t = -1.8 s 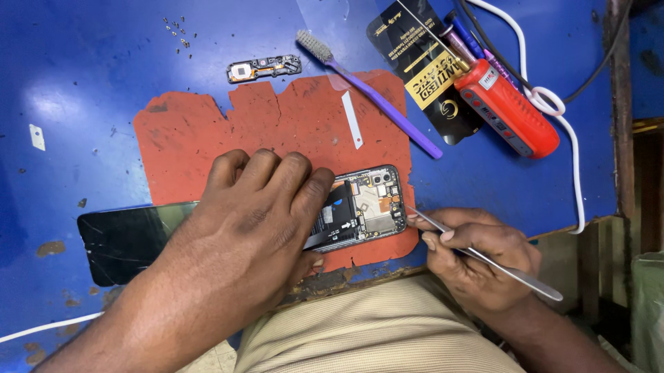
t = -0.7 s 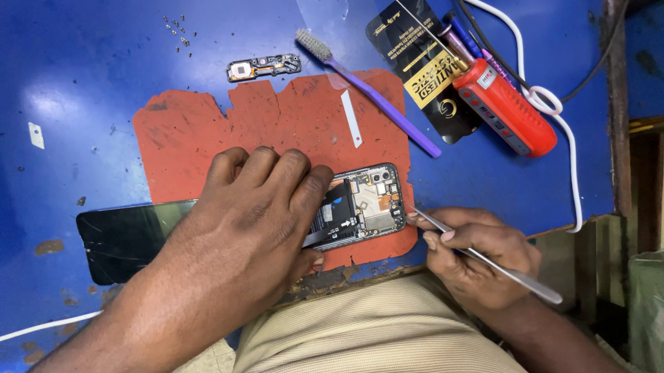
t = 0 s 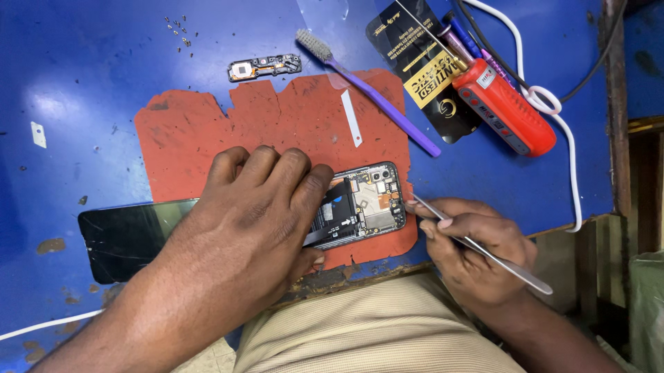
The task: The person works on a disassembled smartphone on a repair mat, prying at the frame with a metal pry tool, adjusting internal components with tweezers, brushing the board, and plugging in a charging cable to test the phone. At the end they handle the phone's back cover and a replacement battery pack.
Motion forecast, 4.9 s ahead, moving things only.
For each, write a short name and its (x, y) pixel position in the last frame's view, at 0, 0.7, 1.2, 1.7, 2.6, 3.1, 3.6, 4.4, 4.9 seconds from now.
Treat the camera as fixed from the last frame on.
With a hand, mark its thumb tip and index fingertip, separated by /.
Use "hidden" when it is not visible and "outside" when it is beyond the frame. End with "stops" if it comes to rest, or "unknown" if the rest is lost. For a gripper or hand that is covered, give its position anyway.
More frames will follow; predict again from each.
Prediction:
metal tweezers: (482, 249) (480, 238) (519, 209) (508, 200) (478, 197) (485, 196) (482, 190) (491, 197) (473, 220)
left hand: (321, 265)/(321, 169) (315, 265)/(318, 172) (317, 260)/(322, 173) (312, 249)/(319, 166) (308, 240)/(315, 160) (307, 234)/(315, 157) (300, 222)/(313, 158) (306, 238)/(317, 158) (307, 230)/(319, 156)
right hand: (427, 225)/(456, 221) (427, 219)/(452, 211) (465, 203)/(479, 186) (443, 204)/(450, 195) (422, 194)/(431, 187) (427, 195)/(433, 190) (424, 187)/(431, 185) (430, 191)/(436, 191) (420, 201)/(433, 189)

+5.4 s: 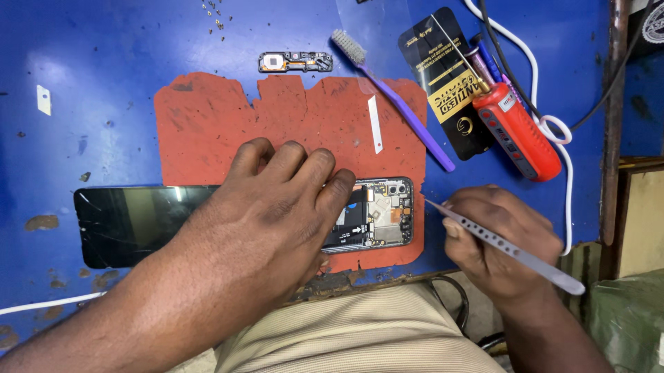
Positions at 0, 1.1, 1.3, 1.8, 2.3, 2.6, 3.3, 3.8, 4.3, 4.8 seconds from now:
metal tweezers: (502, 245) (487, 256) (488, 275) (464, 274) (465, 279) (478, 279) (455, 280) (461, 274) (450, 279) (445, 287)
left hand: (318, 257)/(337, 172) (316, 271)/(338, 178) (319, 268)/(339, 179) (316, 268)/(338, 178) (316, 270)/(336, 182) (322, 270)/(336, 182) (316, 265)/(334, 184) (319, 270)/(335, 178) (317, 267)/(334, 181) (314, 268)/(333, 183)
right hand: (439, 210)/(456, 204) (448, 229)/(454, 211) (438, 237)/(458, 236) (430, 237)/(439, 238) (420, 243)/(443, 243) (436, 238)/(455, 241) (413, 247)/(428, 239) (425, 238)/(437, 238) (408, 251)/(423, 242) (408, 245)/(420, 238)

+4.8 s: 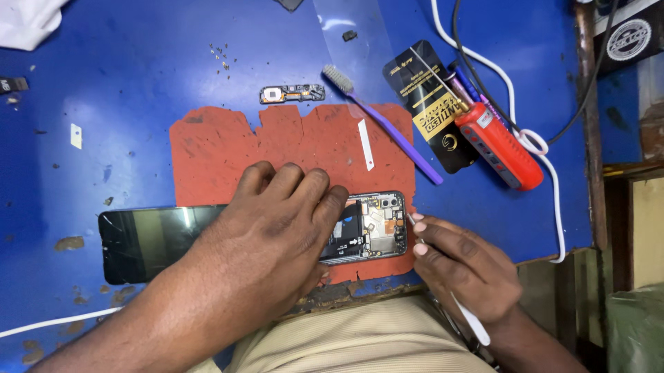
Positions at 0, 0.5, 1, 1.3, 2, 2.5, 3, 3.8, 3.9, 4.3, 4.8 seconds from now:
metal tweezers: (447, 287) (498, 259) (528, 283) (501, 258) (482, 247) (483, 237) (481, 244) (483, 254) (484, 256) (483, 259) (484, 264)
right hand: (410, 249)/(419, 241) (450, 228)/(465, 225) (488, 269)/(490, 262) (458, 247)/(474, 241) (443, 234)/(459, 229) (446, 229)/(462, 228) (447, 233)/(458, 232) (443, 243)/(458, 243) (444, 242)/(459, 239) (443, 246)/(456, 244) (441, 252)/(453, 254)

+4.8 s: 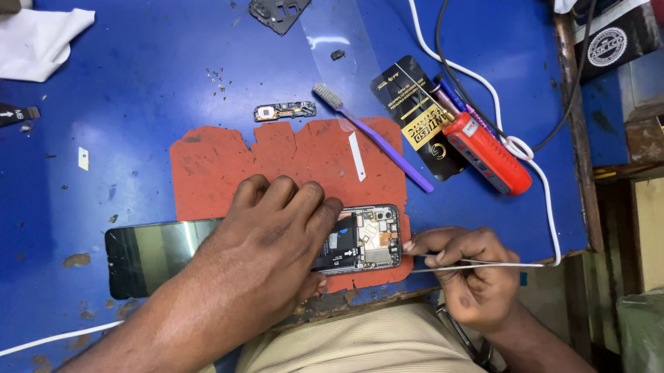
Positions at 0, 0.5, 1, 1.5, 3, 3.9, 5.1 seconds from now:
metal tweezers: (480, 264) (496, 236) (480, 260) (473, 265) (474, 275) (469, 284) (444, 317)
right hand: (437, 254)/(449, 255) (456, 239)/(463, 230) (438, 249)/(447, 245) (428, 254)/(437, 252) (423, 266)/(434, 261) (417, 274)/(433, 269) (402, 281)/(411, 273)

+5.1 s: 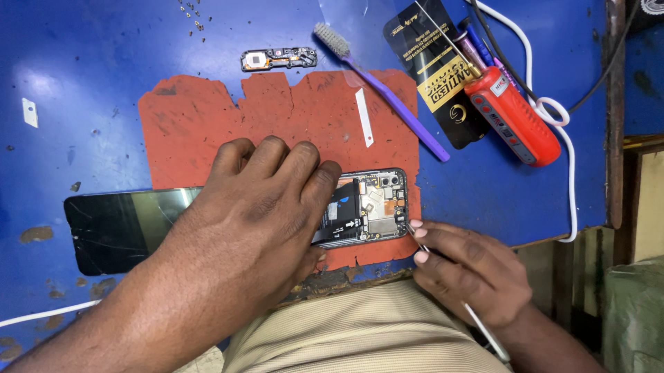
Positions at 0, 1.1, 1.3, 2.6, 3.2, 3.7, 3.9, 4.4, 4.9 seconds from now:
metal tweezers: (459, 295) (464, 287) (459, 289) (489, 263) (488, 266) (489, 265) (484, 270) (493, 266) (481, 273)
right hand: (412, 255)/(424, 247) (415, 251)/(428, 245) (411, 259)/(423, 245) (437, 246)/(445, 241) (434, 248)/(441, 245) (437, 254)/(441, 245) (432, 252)/(439, 246) (437, 247)/(447, 242) (426, 247)/(437, 242)

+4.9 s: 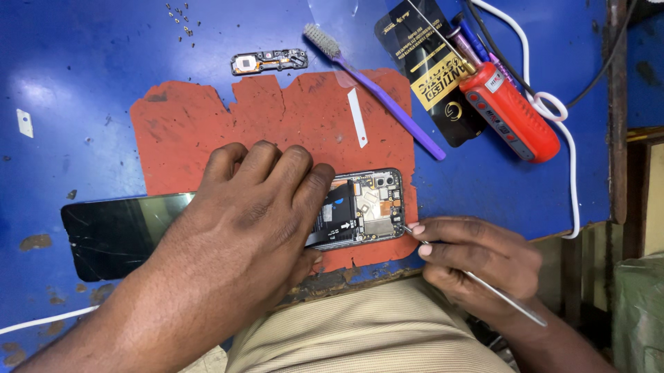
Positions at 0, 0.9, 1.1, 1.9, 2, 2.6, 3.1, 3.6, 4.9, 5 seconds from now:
metal tweezers: (474, 277) (466, 293) (464, 302) (483, 276) (480, 275) (458, 182) (455, 190) (451, 200) stops
purple toothbrush: (376, 90) (376, 90) (376, 90) (376, 90) (376, 90) (376, 90) (373, 102) (465, 246) (474, 215) (476, 234)
left hand: (320, 265)/(321, 172) (312, 274)/(317, 177) (310, 279)/(315, 184) (311, 275)/(313, 181) (313, 272)/(315, 178) (311, 276)/(317, 185) (307, 296)/(318, 199) (310, 286)/(318, 200) (321, 286)/(323, 195) (316, 282)/(320, 192)
right hand: (420, 250)/(430, 245) (416, 267)/(426, 260) (413, 273)/(420, 260) (425, 264)/(434, 262) (429, 258)/(434, 258) (481, 206)/(483, 180) (402, 143)/(380, 97) (470, 256)/(478, 236) (481, 221)/(492, 213) (482, 235)/(495, 232)

